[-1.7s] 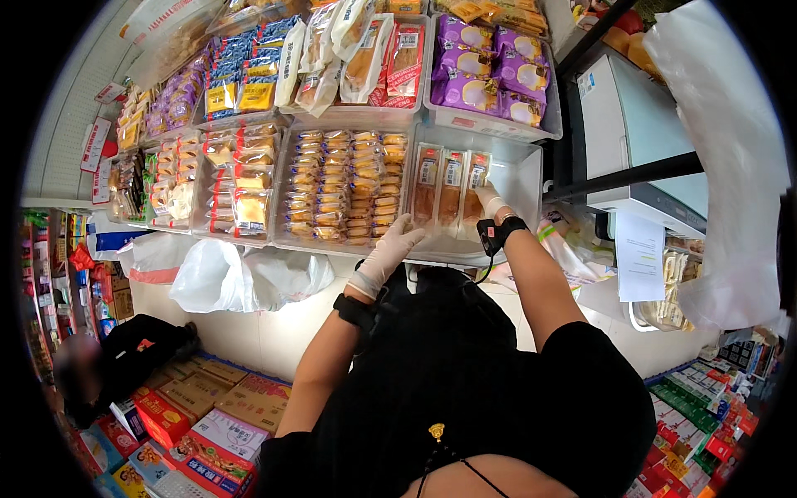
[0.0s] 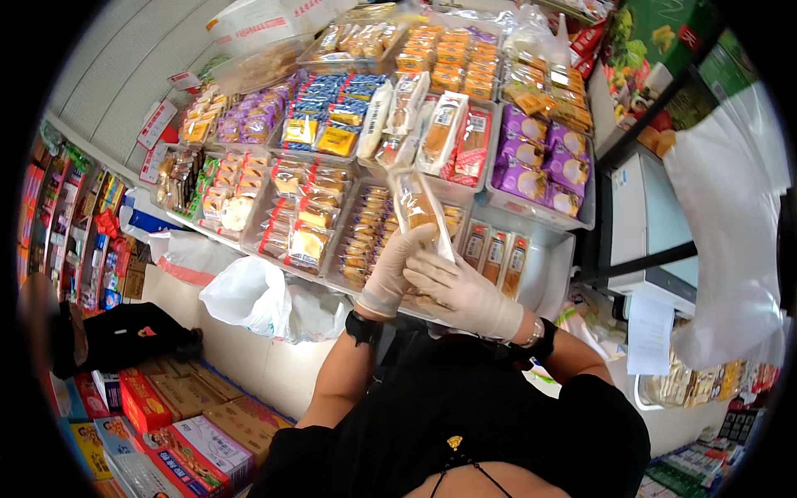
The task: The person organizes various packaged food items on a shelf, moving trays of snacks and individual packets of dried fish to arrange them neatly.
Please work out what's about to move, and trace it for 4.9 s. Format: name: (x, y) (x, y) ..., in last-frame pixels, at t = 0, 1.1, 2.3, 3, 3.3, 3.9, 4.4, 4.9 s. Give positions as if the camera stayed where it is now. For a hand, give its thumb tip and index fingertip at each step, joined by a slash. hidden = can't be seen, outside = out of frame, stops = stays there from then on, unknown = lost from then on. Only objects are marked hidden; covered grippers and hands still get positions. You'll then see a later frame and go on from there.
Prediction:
white-edged long cake packet: (420, 212) (497, 227) (474, 271) (452, 249) (437, 252) (404, 273) (396, 251) (392, 258)
left hand: (436, 240)/(439, 220) (452, 272)/(455, 250) (458, 345)/(471, 313) (455, 316)/(436, 264) (430, 304)/(394, 263) (352, 326)/(321, 298) (331, 277)/(341, 258) (358, 248)/(361, 246)
right hand: (437, 286)/(420, 256) (602, 194)/(589, 191) (556, 231)/(548, 195) (480, 269)/(473, 230) (458, 287)/(464, 246) (387, 293)/(366, 270) (373, 257)/(370, 223) (379, 231)/(378, 235)

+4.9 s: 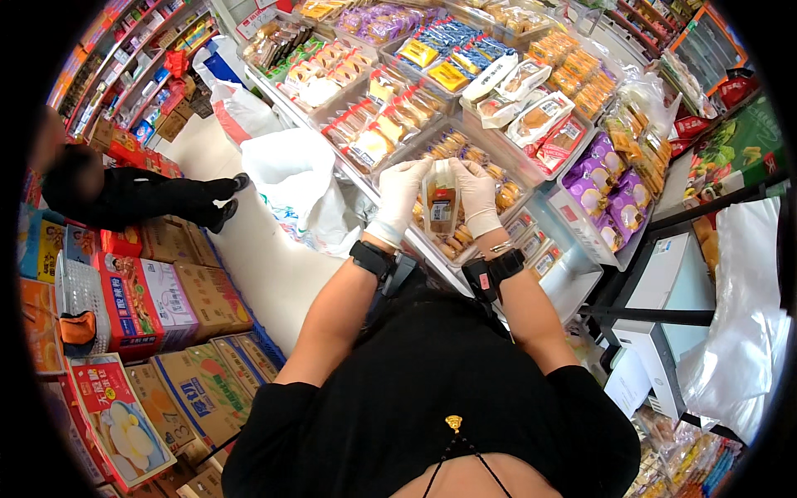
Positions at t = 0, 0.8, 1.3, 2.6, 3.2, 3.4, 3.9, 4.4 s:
white-edged long cake packet: (441, 199) (438, 206) (455, 188) (538, 307) (553, 292) (553, 289) (551, 287) (545, 287)
left hand: (429, 162)/(431, 164) (426, 187)/(432, 176) (433, 171)/(443, 164) (542, 308)/(547, 302) (543, 315)/(544, 308) (533, 296)/(535, 291) (500, 275)/(500, 269) (469, 261)/(472, 256)
right hand: (454, 159)/(450, 163) (445, 191)/(441, 178) (458, 186)/(455, 168) (543, 271)/(540, 289) (538, 290)/(557, 293) (536, 289)/(567, 287) (537, 285)/(566, 292) (551, 282)/(562, 279)

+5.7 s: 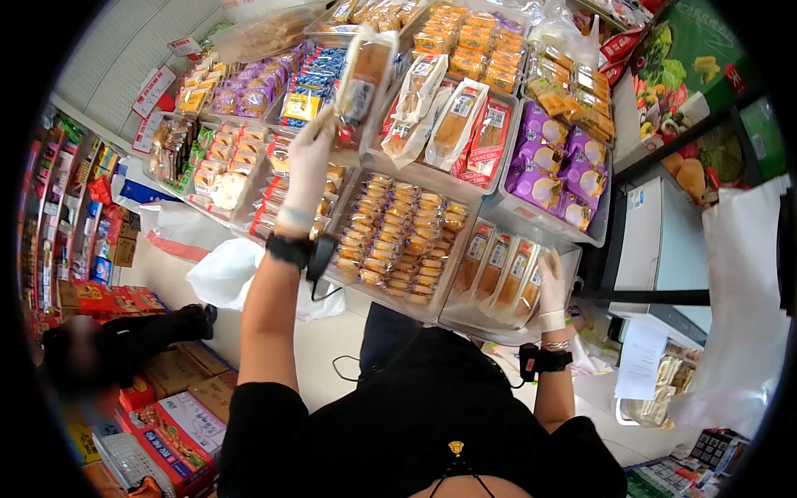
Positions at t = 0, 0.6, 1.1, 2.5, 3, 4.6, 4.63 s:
white-edged long cake packet: (362, 85) (511, 267) (467, 321) (481, 268) stops
white-edged long cake packet: (410, 137) (410, 137) (410, 137) (410, 137) (404, 158) (450, 330) (444, 329)
left hand: (335, 124)/(337, 110) (435, 268)/(457, 265) (417, 266)/(421, 252) (406, 183)/(383, 166) (396, 186)/(380, 174) (361, 260)/(366, 255) (359, 252)/(364, 254)
right hand: (538, 259)/(548, 249) (568, 246)/(554, 232) (515, 328)/(491, 315) (497, 247)/(500, 239) (531, 255)/(515, 245) (537, 301)/(491, 296) (530, 307)/(485, 300)

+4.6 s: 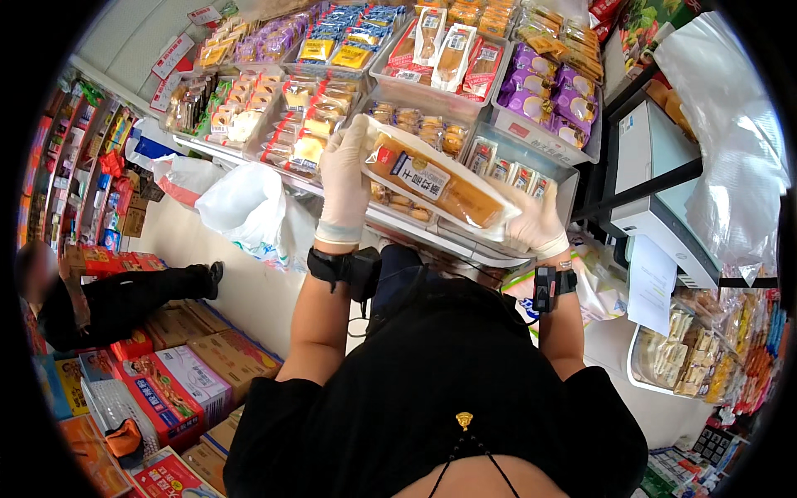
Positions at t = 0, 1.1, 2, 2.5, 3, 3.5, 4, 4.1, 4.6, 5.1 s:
white-edged long cake packet: (436, 179) (497, 188) (496, 185) stops
white-edged long cake packet: (453, 57) (453, 57) (453, 57) (453, 57) (453, 57) (499, 145) (465, 205) (471, 218) (520, 202) (516, 200)
left hand: (359, 120)/(364, 124) (415, 176)/(411, 152) (417, 181)/(417, 157) (421, 152)/(420, 132) (448, 78)/(442, 77) (474, 184)/(474, 179) (443, 156)/(446, 144) (443, 168)/(437, 148) (443, 194)/(437, 175) (431, 193)/(425, 175)
right hand: (523, 178)/(479, 180) (491, 212)/(493, 214) (493, 182)/(509, 166) (481, 170)/(499, 153) (497, 154)/(500, 156) (495, 155)/(500, 137) (474, 232)/(466, 187) (480, 220)/(469, 204) (532, 196)/(534, 195) (513, 193)/(537, 189)

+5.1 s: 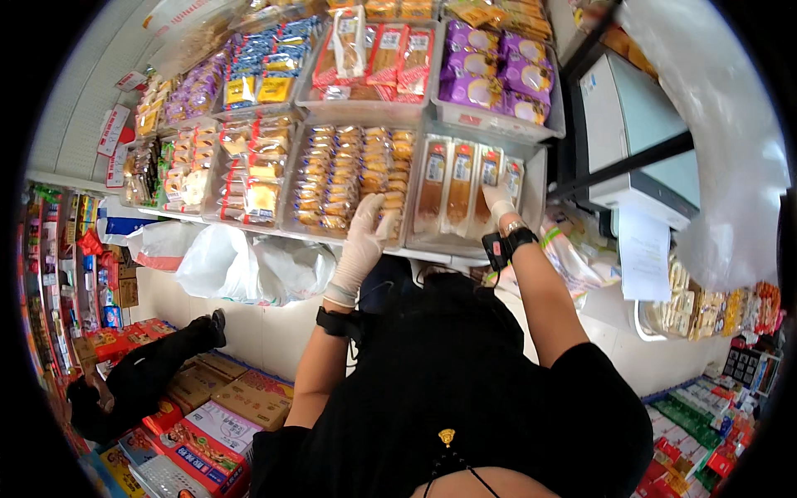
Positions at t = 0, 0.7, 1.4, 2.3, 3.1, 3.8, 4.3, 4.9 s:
white-edged long cake packet: (349, 42) (353, 32) (423, 145) (514, 195) (515, 196) (509, 185) stops
left hand: (391, 218)/(380, 199) (374, 57)/(341, 51) (399, 199)/(388, 189) (406, 222)/(399, 206) (357, 217)/(353, 209) (359, 239)/(327, 228) (332, 282)/(308, 278) (294, 236)/(304, 237)
right hand: (482, 182)/(507, 170) (506, 182)/(522, 167) (432, 144)/(420, 132) (512, 179)/(523, 181) (519, 164)/(505, 180) (475, 169)/(503, 153) (431, 144)/(457, 120) (336, 190)/(342, 205)

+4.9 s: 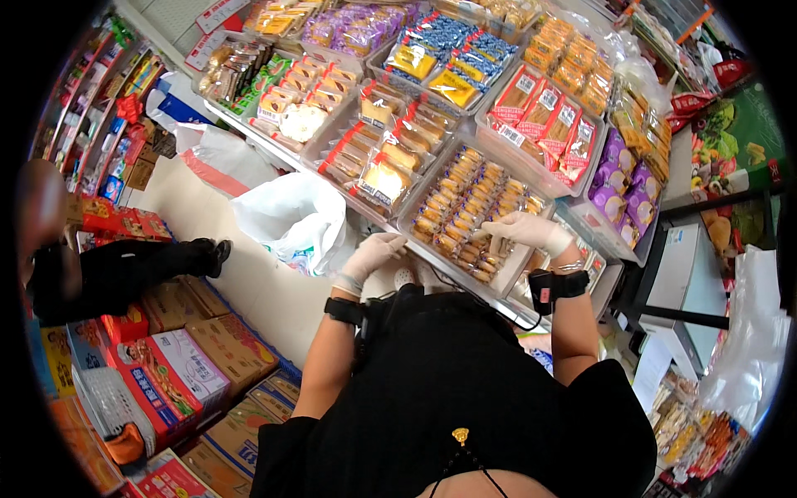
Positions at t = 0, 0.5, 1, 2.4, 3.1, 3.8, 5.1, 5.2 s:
red-trimmed toast slice packet: (382, 183) (382, 183) (382, 183) (382, 183) (394, 175) stops
left hand: (403, 239)/(406, 242) (353, 309)/(350, 316) (348, 324)/(350, 327) (163, 390)/(203, 388) (413, 185)/(373, 173) (412, 191)/(383, 163) (400, 196)/(366, 148) (400, 195)/(366, 145)
right hand: (487, 228)/(479, 242) (474, 244)/(482, 250) (401, 181)/(408, 146) (427, 139)/(429, 115) (413, 162)/(418, 147) (418, 156)/(416, 132) (436, 240)/(462, 204) (433, 239)/(463, 205)

